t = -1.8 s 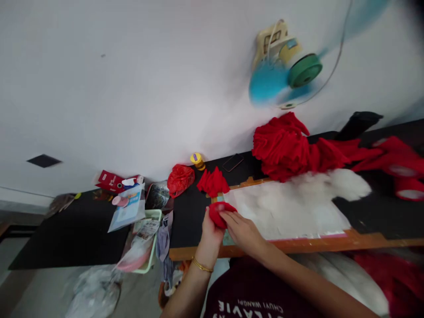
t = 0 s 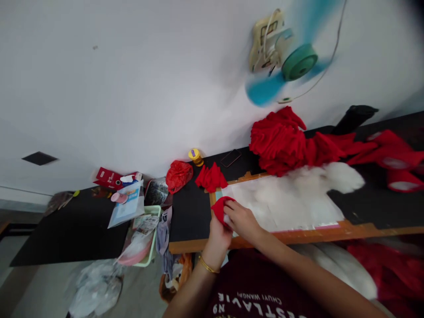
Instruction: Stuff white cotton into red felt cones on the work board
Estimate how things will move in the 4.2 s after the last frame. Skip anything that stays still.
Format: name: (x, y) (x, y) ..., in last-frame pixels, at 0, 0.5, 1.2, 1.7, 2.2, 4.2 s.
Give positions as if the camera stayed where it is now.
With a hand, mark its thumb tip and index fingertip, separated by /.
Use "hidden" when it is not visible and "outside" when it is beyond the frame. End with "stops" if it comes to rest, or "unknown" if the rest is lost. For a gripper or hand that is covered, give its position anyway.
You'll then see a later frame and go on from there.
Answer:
stuffed red felt cone: (221, 209) (223, 213) (230, 210) (228, 210) (207, 206) (197, 208)
left hand: (221, 207)/(224, 205) (215, 208)/(221, 206) (229, 207)/(228, 201) (229, 210)/(221, 199) (199, 199)/(207, 197) unknown
right hand: (228, 215)/(221, 213) (234, 223)/(223, 214) (235, 222)/(232, 224) (233, 224)/(226, 221) (224, 219)/(215, 211) (213, 212)/(204, 208)

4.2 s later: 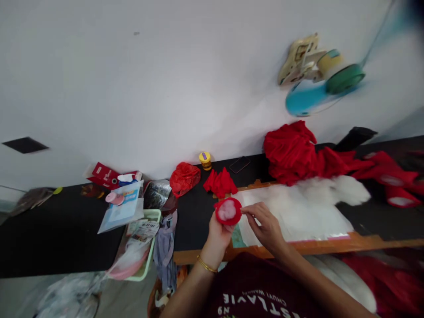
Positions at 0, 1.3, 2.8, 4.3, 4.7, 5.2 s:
stuffed red felt cone: (228, 211) (267, 198) (261, 198) (265, 207) (256, 201) (263, 206)
right hand: (247, 216)/(237, 211) (272, 186)/(270, 192) (271, 209)/(260, 203) (270, 216)/(261, 214) (282, 216)/(267, 205) (270, 220)/(259, 215)

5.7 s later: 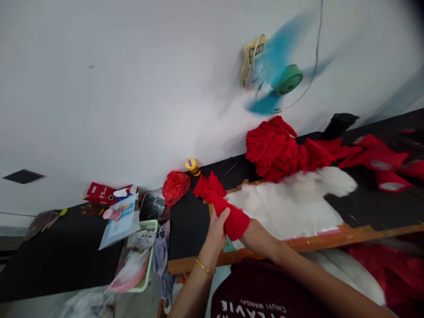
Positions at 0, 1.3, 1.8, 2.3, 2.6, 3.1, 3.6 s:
stuffed red felt cone: (231, 218) (232, 217) (229, 219) (232, 218) (233, 218) (229, 219) (242, 227)
right hand: (236, 228)/(226, 226) (239, 223)/(237, 224) (245, 224)/(234, 220) (245, 229)/(237, 225) (246, 232)/(237, 230) (254, 229)/(249, 218) (237, 221)/(232, 213)

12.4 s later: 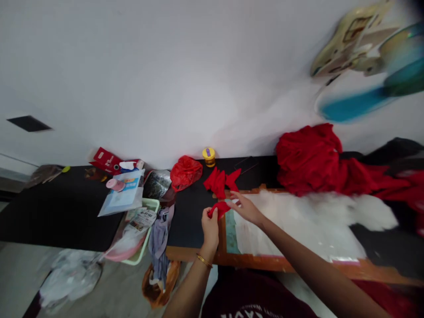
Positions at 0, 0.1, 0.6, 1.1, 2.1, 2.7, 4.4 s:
small red felt cone: (220, 208) (225, 214) (234, 220) (246, 223) (248, 224) (246, 232) (242, 222)
tuft of white cotton: hidden hidden (265, 200) (263, 202) (255, 203) (258, 216) (257, 225)
left hand: (216, 208)/(213, 209) (222, 215)/(219, 213) (230, 216)/(231, 217) (246, 211)/(241, 203) (252, 210)/(249, 207) (252, 215)/(249, 216) (248, 217)/(246, 215)
right hand: (228, 203)/(229, 193) (228, 217)/(228, 207) (253, 218)/(249, 212) (259, 203)/(257, 204) (265, 206)/(257, 196) (265, 212)/(262, 215) (262, 222)/(254, 217)

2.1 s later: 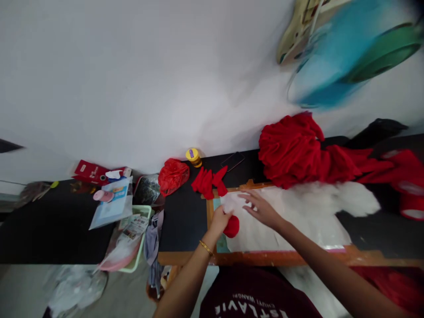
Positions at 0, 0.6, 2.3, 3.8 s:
small red felt cone: (231, 225) (227, 235) (224, 225) (232, 214)
tuft of white cotton: (236, 204) (237, 218) (234, 229) hidden
left hand: (235, 211)/(232, 208) (232, 217)/(231, 219) (229, 219)/(228, 218) (238, 229)/(243, 228)
right hand: (247, 206)/(239, 197) (244, 213)/(243, 215) (241, 225)/(233, 220) (238, 222)/(241, 227)

